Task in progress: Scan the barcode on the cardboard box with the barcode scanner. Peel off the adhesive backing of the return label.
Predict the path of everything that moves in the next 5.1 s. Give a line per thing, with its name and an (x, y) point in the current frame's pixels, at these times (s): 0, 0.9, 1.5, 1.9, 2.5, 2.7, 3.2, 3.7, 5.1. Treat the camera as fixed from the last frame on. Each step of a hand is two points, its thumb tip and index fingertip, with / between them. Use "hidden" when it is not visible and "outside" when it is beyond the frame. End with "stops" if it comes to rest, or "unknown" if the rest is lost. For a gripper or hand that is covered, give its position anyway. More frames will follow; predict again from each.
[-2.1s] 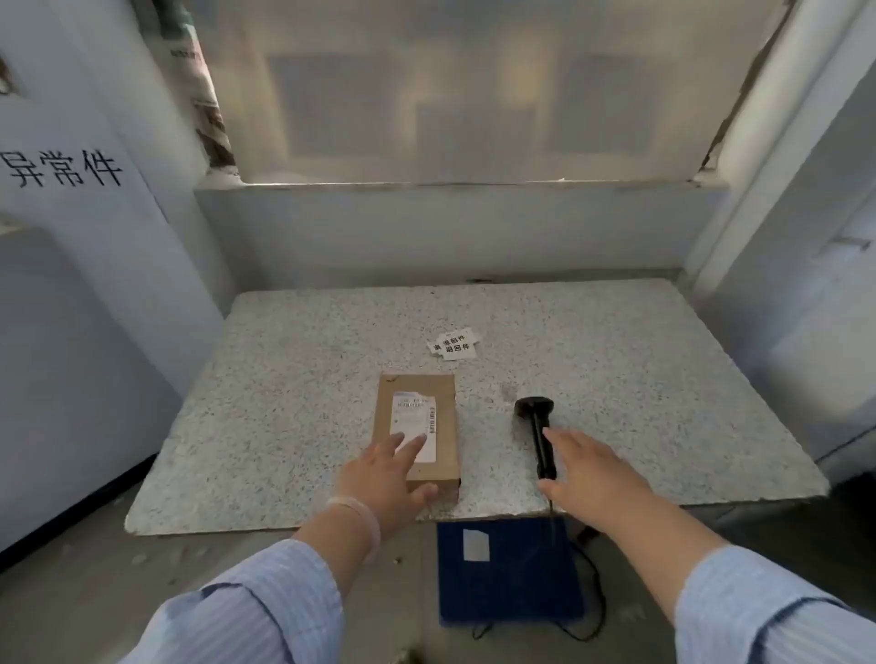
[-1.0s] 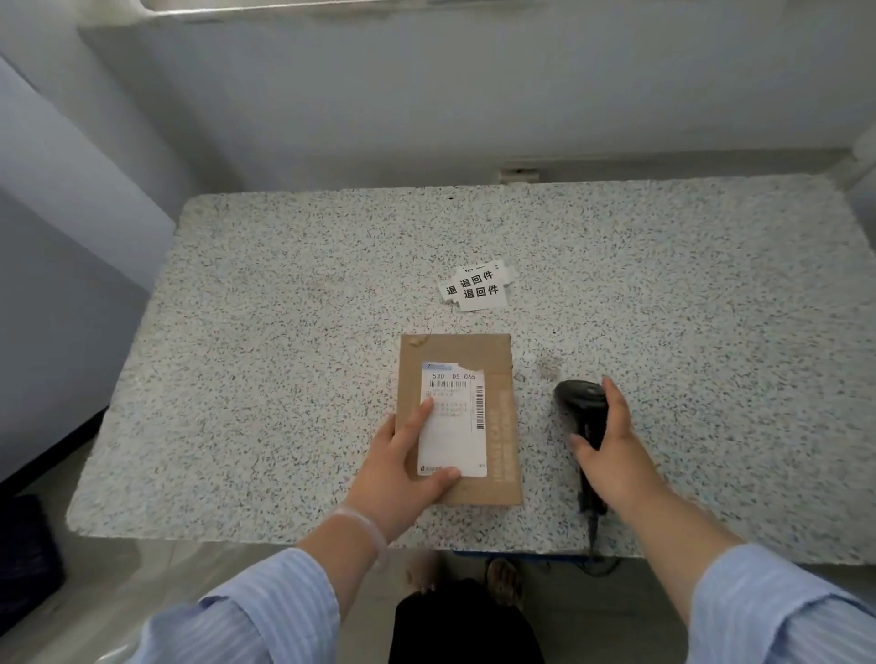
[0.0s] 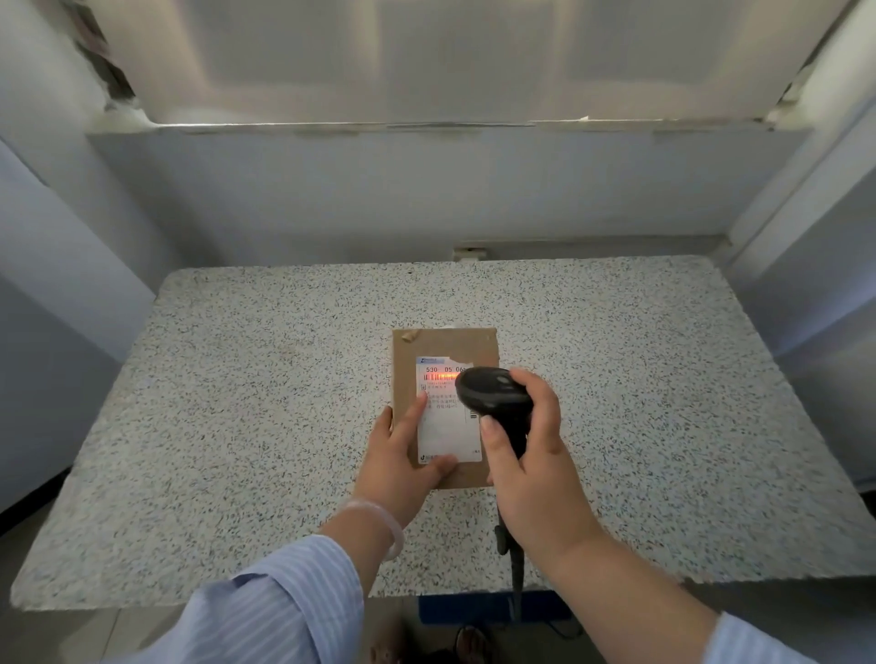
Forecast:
cardboard box: (445, 407) (442, 409) (437, 424) (428, 453) (430, 466) stops
black barcode scanner: (506, 422) (499, 419) (500, 434) (521, 466) (512, 474) stops
white return label: (437, 355) (437, 355) (437, 355) (437, 355) (437, 355) (437, 355) (437, 355) (436, 355) (446, 334)
left hand: (452, 456)/(420, 390) (447, 456)/(418, 391) (442, 470)/(412, 406) (429, 497)/(396, 433) (431, 512)/(400, 440) (429, 501)/(375, 432) (395, 353)/(389, 341) (420, 355)/(419, 340) (413, 331)/(420, 334)
right hand: (485, 424)/(506, 374) (473, 418)/(490, 374) (477, 432)/(503, 382) (501, 451)/(519, 410) (497, 459)/(511, 425) (490, 454)/(519, 422) (473, 356)/(469, 350) (443, 357)/(449, 338) (462, 324)/(464, 318)

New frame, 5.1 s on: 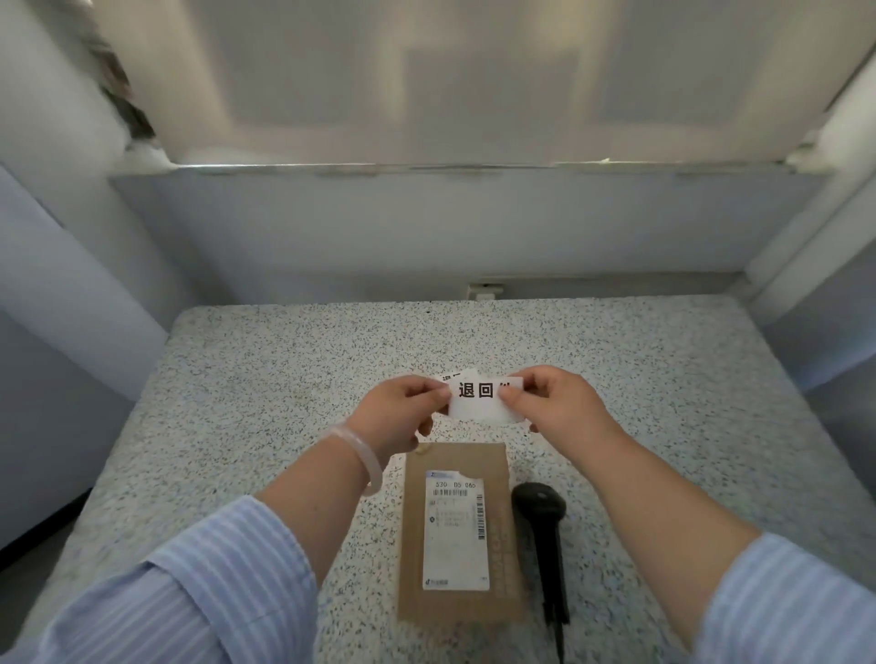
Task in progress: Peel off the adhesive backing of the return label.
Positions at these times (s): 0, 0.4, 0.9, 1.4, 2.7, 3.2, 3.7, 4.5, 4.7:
white return label: (483, 397) (510, 417) (525, 438) (528, 445) (527, 449) (522, 449) (523, 445) (525, 438) (520, 438)
left hand: (448, 394)/(455, 397) (464, 423)/(474, 427) (486, 448)/(485, 457) (480, 462)/(490, 466) (491, 469)/(497, 476) (493, 468)/(491, 474) (479, 463)/(491, 471) (493, 451)/(496, 459) (483, 450)/(492, 457)
right hand: (500, 387)/(502, 380) (530, 406)/(528, 398) (540, 421)/(537, 413) (546, 426)/(541, 421) (541, 427)/(535, 413) (538, 428)/(528, 411) (543, 423)/(534, 403) (530, 433)/(539, 390) (552, 416)/(549, 396)

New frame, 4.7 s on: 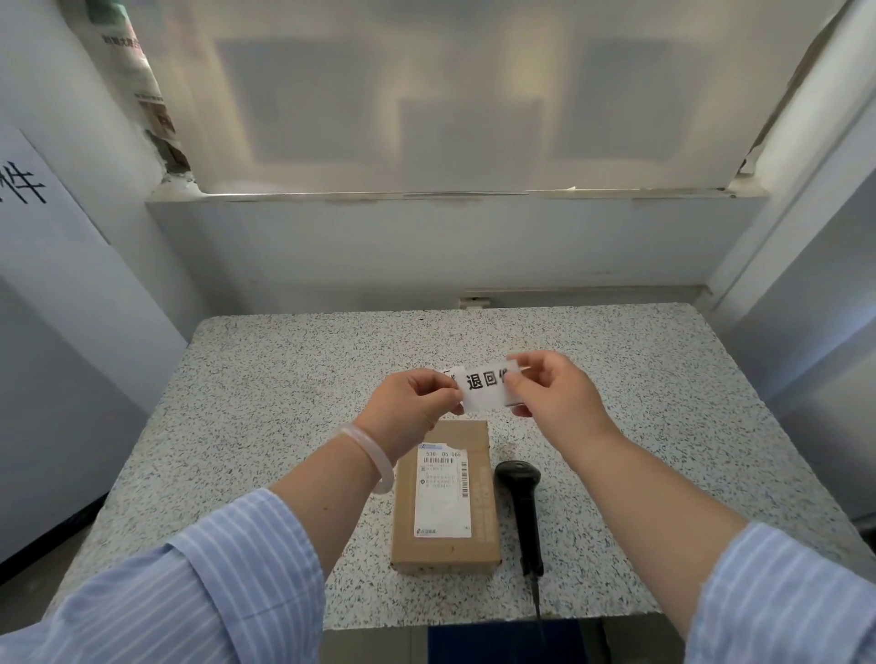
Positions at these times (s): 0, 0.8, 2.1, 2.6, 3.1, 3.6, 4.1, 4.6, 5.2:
white return label: (487, 386) (496, 384) (498, 375) (498, 374) (492, 370) (470, 383) (473, 397) (480, 383) (484, 372)
right hand: (511, 369)/(511, 356) (519, 365)/(515, 357) (519, 359)/(516, 350) (522, 359)/(519, 350) (513, 366)/(520, 343) (473, 388)/(471, 386) (475, 393)/(471, 394) (489, 373)/(493, 363) (512, 373)/(516, 356)

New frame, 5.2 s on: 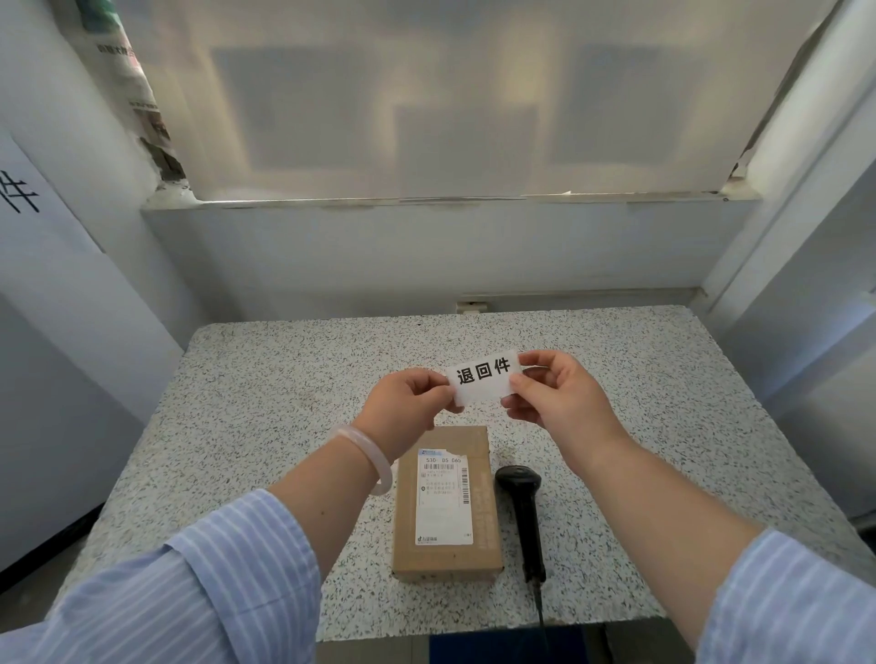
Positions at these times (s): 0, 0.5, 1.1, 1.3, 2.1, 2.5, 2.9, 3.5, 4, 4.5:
left hand: (447, 390)/(460, 394) (458, 390)/(463, 400) (460, 389)/(466, 392) (465, 387)/(465, 391) (439, 383)/(449, 388) (437, 385)/(449, 388) (435, 384)/(450, 387) (436, 375)/(447, 378) (435, 381)/(446, 384) (454, 379)/(444, 343)
right hand: (513, 379)/(516, 361) (515, 375)/(521, 363) (516, 377)/(523, 363) (517, 375)/(524, 363) (519, 371)/(508, 378) (518, 387)/(509, 385) (517, 389)/(507, 387) stops

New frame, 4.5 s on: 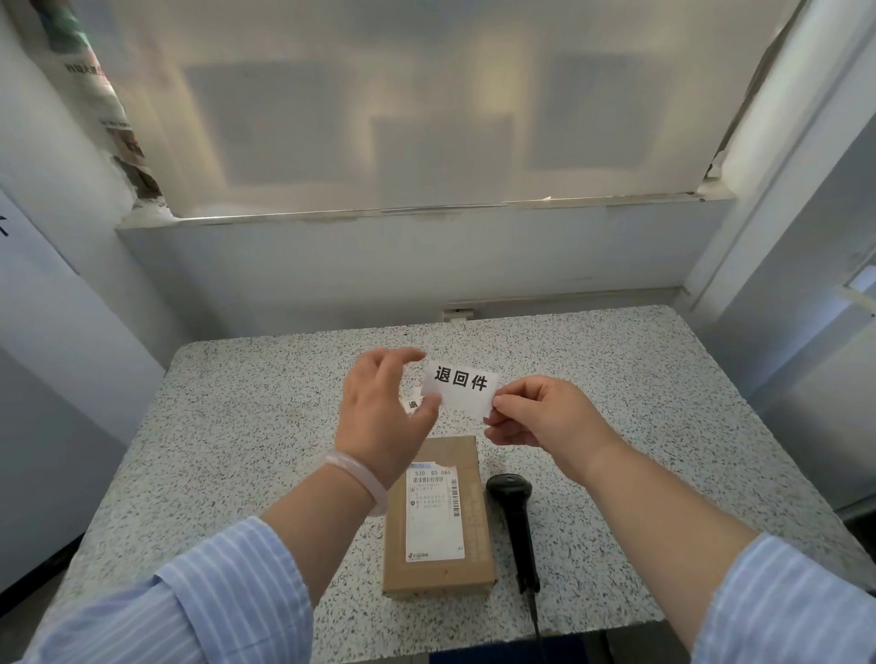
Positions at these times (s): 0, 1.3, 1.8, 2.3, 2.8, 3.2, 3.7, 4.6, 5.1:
white return label: (458, 386) (479, 402) (481, 403) (486, 395) (476, 409) (481, 418) (443, 429) (445, 418) (435, 436)
translucent label backing: hidden hidden hidden hidden hidden (445, 412) hidden hidden (398, 443)
left hand: (436, 393)/(425, 356) (490, 413)/(480, 397) (487, 408)/(482, 399) (489, 403)/(483, 402) (467, 404)/(468, 415) (426, 407)/(429, 419) (432, 407)/(430, 422) (428, 433)/(437, 415) (392, 439)/(391, 436)
right hand: (493, 406)/(489, 404) (484, 401)/(479, 405) (485, 402)/(481, 406) (479, 404)/(481, 404) (477, 417)/(477, 420) (497, 425)/(495, 428) (449, 413)/(434, 411) (468, 412)/(461, 412) (458, 426)/(455, 424)

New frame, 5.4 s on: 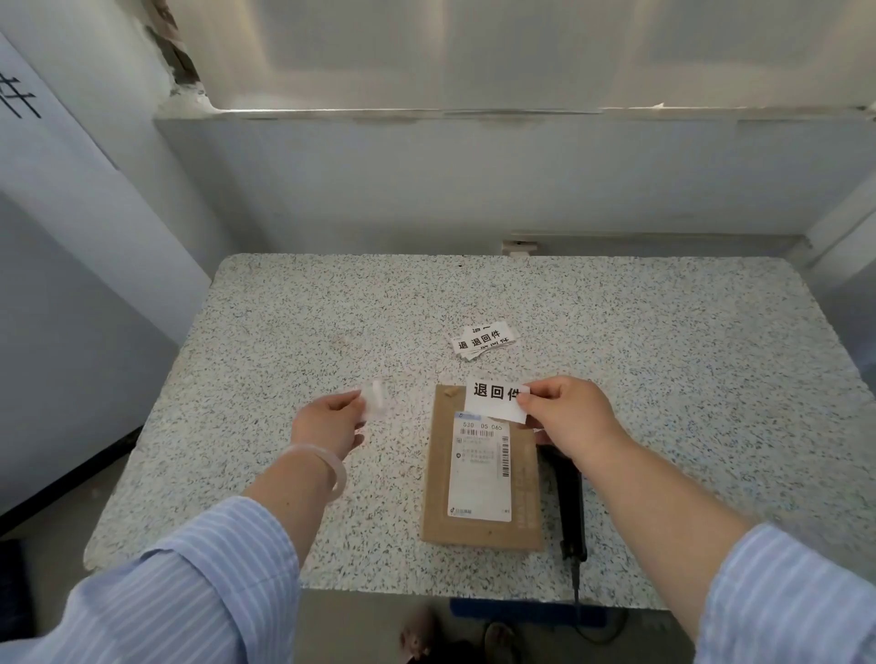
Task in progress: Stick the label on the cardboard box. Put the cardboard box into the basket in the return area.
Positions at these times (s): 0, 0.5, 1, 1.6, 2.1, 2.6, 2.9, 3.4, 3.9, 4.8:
cardboard box: (483, 467) (483, 467) (483, 467) (483, 467) (483, 467) (483, 467) (483, 467) (481, 467) (469, 398) outside
white return label: (497, 400) (486, 400) (491, 400) (491, 403) (490, 403) (490, 400) (489, 401) (489, 404) (477, 321) outside
left hand: (360, 401)/(360, 390) (407, 384)/(404, 380) (468, 387)/(464, 392) (470, 389)/(465, 396) (470, 390)/(463, 393) (473, 433)/(478, 399) (470, 439)/(474, 396) (478, 515)/(459, 426) (469, 461)/(431, 354) outside
right hand: (520, 394)/(515, 389) (508, 395)/(507, 389) (511, 392)/(509, 388) (511, 395)/(517, 386) (510, 392)/(520, 385) (496, 436)/(504, 395) (498, 448)/(509, 397) (487, 487)/(512, 420) (469, 445)/(498, 345) outside

